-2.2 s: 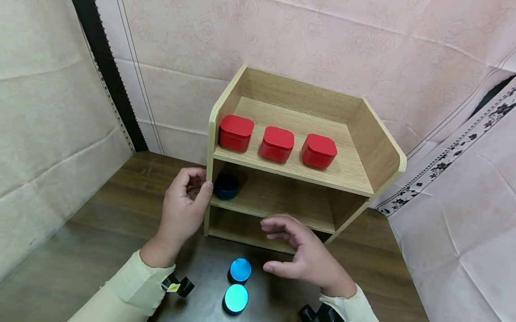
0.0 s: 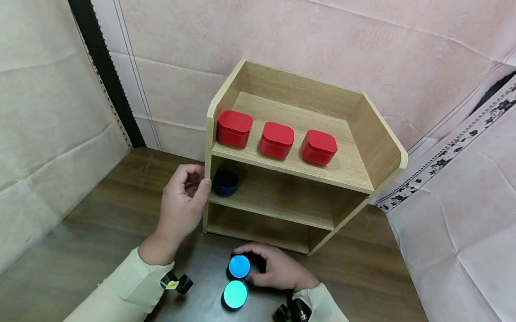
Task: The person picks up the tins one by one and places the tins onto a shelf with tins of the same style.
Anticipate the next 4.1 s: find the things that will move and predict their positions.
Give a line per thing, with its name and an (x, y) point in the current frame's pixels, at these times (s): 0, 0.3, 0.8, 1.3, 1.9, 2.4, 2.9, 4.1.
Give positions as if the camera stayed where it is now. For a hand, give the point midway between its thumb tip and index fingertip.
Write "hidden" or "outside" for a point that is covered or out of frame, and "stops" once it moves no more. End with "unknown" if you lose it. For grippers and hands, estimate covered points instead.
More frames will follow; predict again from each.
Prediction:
round blue tin: (239, 267) (239, 268) (239, 267) (240, 267) (240, 266) (244, 263) (248, 262) (263, 247)
right hand: (238, 264) (238, 265) (238, 264) (238, 265) (239, 264) (243, 261) (246, 259) (262, 245)

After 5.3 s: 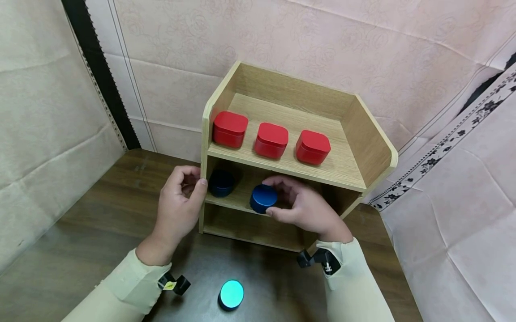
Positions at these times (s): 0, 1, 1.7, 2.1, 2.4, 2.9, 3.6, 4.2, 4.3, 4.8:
round blue tin: (264, 199) (256, 186) stops
right hand: (264, 198) (258, 186) (256, 187) (256, 187) (259, 185) (262, 187) (262, 208) (257, 236) (255, 241) (240, 262)

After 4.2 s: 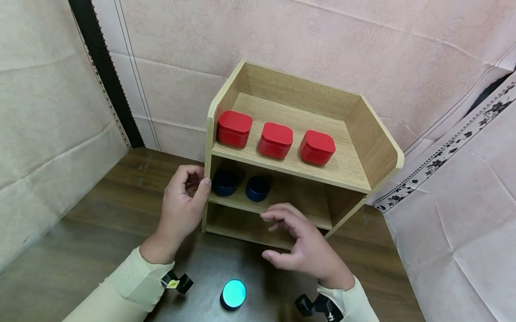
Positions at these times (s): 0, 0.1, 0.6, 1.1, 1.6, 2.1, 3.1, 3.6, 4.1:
right hand: (260, 236) (258, 241) (243, 262) (235, 275) (234, 281) (231, 293) (231, 295) (233, 294) (234, 289)

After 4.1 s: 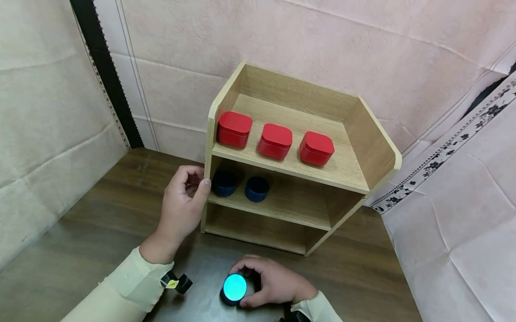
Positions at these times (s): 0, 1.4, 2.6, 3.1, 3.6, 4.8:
round blue tin: (235, 289) (247, 268) (284, 219) (288, 201) (290, 193) (290, 193)
right hand: (233, 289) (245, 268) (283, 219) (287, 200) (290, 192) (292, 192)

